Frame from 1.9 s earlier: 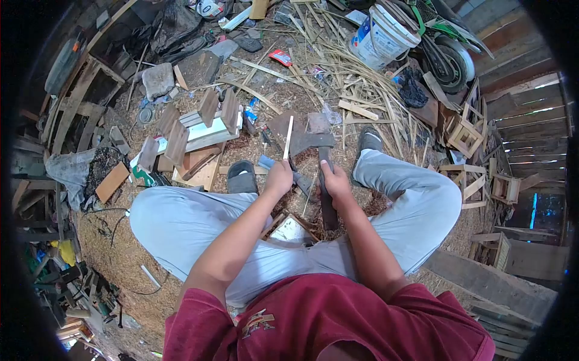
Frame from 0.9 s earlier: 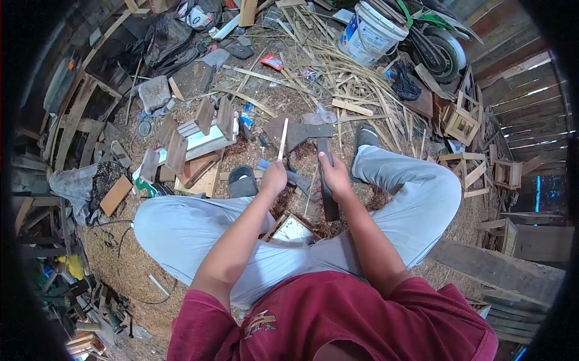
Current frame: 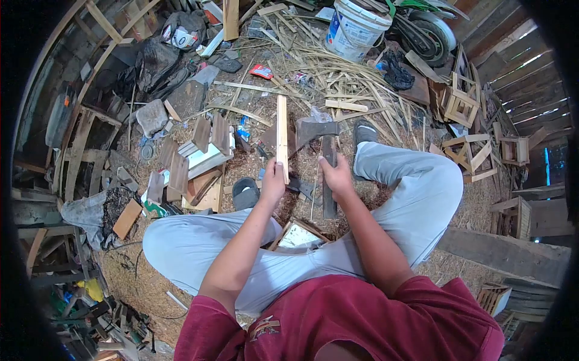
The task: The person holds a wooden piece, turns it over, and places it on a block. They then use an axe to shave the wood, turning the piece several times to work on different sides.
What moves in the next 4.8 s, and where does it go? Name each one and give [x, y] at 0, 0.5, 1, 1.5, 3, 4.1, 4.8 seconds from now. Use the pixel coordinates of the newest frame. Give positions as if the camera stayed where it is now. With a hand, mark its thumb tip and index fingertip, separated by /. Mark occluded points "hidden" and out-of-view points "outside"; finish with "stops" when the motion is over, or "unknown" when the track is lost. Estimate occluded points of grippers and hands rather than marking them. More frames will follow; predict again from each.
pale wooden slat: [282, 140] [311, 135] [319, 139] [299, 153] [241, 131] [249, 167] [265, 152]
axe with dark handle: [328, 155] [332, 153] [332, 152] [319, 157] [319, 162] [314, 155] [335, 149]
left hand: [280, 162]/[285, 161] [300, 166]/[303, 160] [307, 174]/[307, 170] [278, 148]/[288, 149] [245, 143]/[239, 140] [224, 148]/[238, 148] [265, 152]/[261, 151]
right hand: [320, 157]/[323, 158] [315, 158]/[324, 154] [315, 159]/[322, 153] [304, 172]/[311, 161] [308, 172]/[316, 167] [309, 162]/[311, 159] [329, 150]/[329, 151]

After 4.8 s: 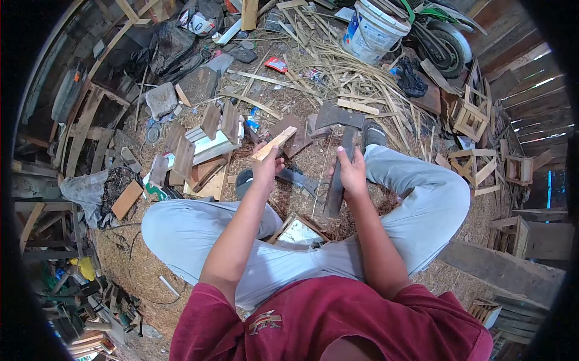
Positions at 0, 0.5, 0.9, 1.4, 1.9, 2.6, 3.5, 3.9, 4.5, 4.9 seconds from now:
pale wooden slat: [274, 144] [288, 153] [288, 161] [286, 155] [295, 144] [293, 142] [294, 151] [289, 158] stops
axe with dark handle: [346, 148] [335, 161] [334, 161] [336, 155] [342, 148] [343, 146] [345, 159] stops
left hand: [274, 144]/[270, 143] [281, 156]/[290, 159] [284, 165]/[292, 171] [282, 156]/[288, 163] [290, 147]/[294, 151] [290, 143]/[294, 147] [296, 159]/[295, 155] [290, 166]/[284, 169] [297, 158]/[298, 158] [294, 161]/[291, 160]
right hand: [339, 148]/[339, 149] [329, 158]/[330, 160] [330, 156]/[329, 160] [333, 151]/[331, 156] [339, 145]/[336, 148] [339, 147]/[336, 147] [334, 156]/[338, 158] [328, 161]/[331, 162] [336, 153]/[338, 158] [330, 158]/[333, 160]

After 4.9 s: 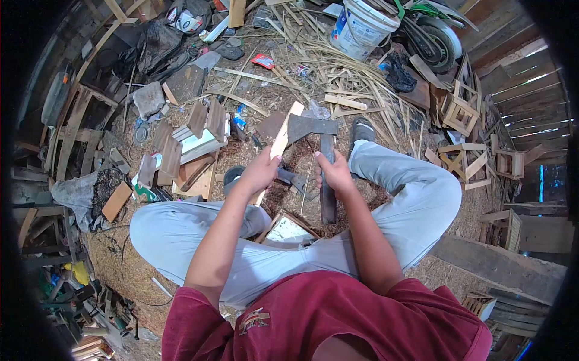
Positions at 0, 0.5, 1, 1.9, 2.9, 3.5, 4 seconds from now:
axe with dark handle: [327, 157] [327, 156] [325, 156] [326, 151] [331, 148] [325, 154] [332, 143]
left hand: [280, 158]/[277, 157] [281, 155]/[281, 156] [279, 155]/[271, 153] [278, 156]/[272, 157] [284, 147]/[286, 153] [278, 154]/[273, 157] [276, 149]/[278, 155]
right hand: [316, 154]/[320, 156] [316, 150]/[318, 155] [313, 152]/[317, 156] [314, 149]/[318, 152] [321, 144]/[321, 146] [314, 152]/[317, 153] [330, 139]/[325, 142]

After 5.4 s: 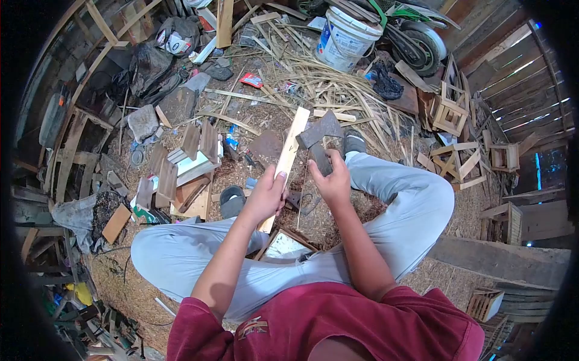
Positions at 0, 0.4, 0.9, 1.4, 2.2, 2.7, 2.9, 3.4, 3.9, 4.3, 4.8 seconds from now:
pale wooden slat: [284, 168] [283, 169] [284, 169] [284, 171] [274, 168] [278, 168] [278, 166] [281, 169] [260, 144] [247, 145] [245, 142]
axe with dark handle: [321, 159] [316, 160] [320, 159] [317, 161] [325, 159] [314, 162] [328, 157] [319, 160] [327, 169] [320, 175] [319, 174]
left hand: [285, 174]/[286, 177] [283, 176]/[286, 177] [285, 175]/[288, 177] [285, 175]/[289, 175] [274, 171]/[278, 173] [280, 171]/[283, 174] [278, 169]/[281, 172] [282, 171]/[286, 172] [271, 160]/[273, 153] [258, 154]/[259, 146] [237, 147]/[247, 139]
right hand: [313, 162]/[325, 154] [310, 164]/[322, 156] [311, 161]/[322, 156] [308, 163]/[321, 157] [313, 160]/[326, 155] [308, 165]/[321, 158] [315, 157]/[329, 151] [310, 160]/[322, 154] [315, 160]/[321, 156] [307, 167]/[311, 159] [304, 173]/[309, 161]

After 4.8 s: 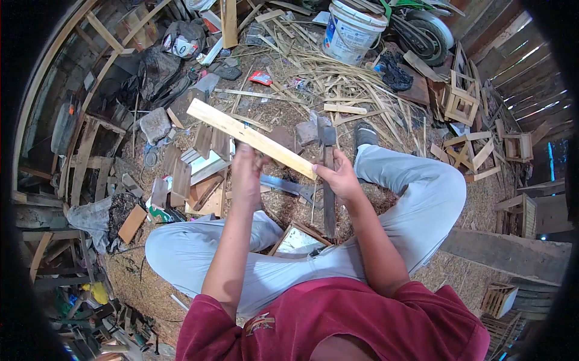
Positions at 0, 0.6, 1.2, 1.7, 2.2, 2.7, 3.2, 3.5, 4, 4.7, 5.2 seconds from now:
pale wooden slat: [253, 139] [252, 156] [263, 156] [263, 159] [273, 163] [273, 164] [274, 161] [274, 161] [276, 160] [269, 159] [236, 151]
axe with dark handle: [328, 168] [341, 172] [321, 177] [306, 181] [301, 173] [297, 168] [300, 165] [303, 163] [301, 164] [307, 172] [303, 189]
left hand: [245, 144]/[256, 136] [197, 153]/[210, 152] [253, 152]/[251, 148] [259, 165]/[254, 167] [271, 170]/[269, 169] [272, 168]/[272, 171] [272, 169]/[272, 172] [272, 167]/[272, 172] [275, 167]/[274, 167] [260, 163]/[261, 163] [234, 160]/[239, 158]
right hand: [313, 167]/[318, 155] [329, 164]/[335, 161] [315, 164]/[316, 171] [295, 181]/[306, 169] [296, 181]/[304, 156] [298, 180]/[297, 153] [296, 176]/[303, 155] [300, 170]/[308, 149] [296, 171]/[301, 149] [299, 175]/[307, 162] [291, 186]/[295, 187]

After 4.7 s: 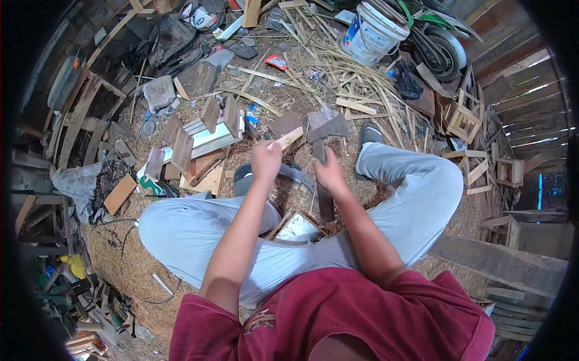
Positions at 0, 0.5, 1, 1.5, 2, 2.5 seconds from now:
pale wooden slat: [284, 141] [253, 126] [250, 132] [251, 140] [232, 106] [227, 107]
axe with dark handle: [320, 159] [312, 176] [302, 117] [306, 112] [297, 105] [306, 97]
left hand: [275, 143]/[274, 144] [249, 135]/[254, 134] [246, 141]/[251, 141] [247, 149]/[251, 150] [212, 128]/[218, 125] [206, 132]/[214, 130]
right hand: [313, 161]/[321, 149] [300, 171]/[303, 173] [313, 135]/[315, 137] [318, 116]/[314, 119] [295, 118]/[297, 110] [326, 108]/[329, 97]

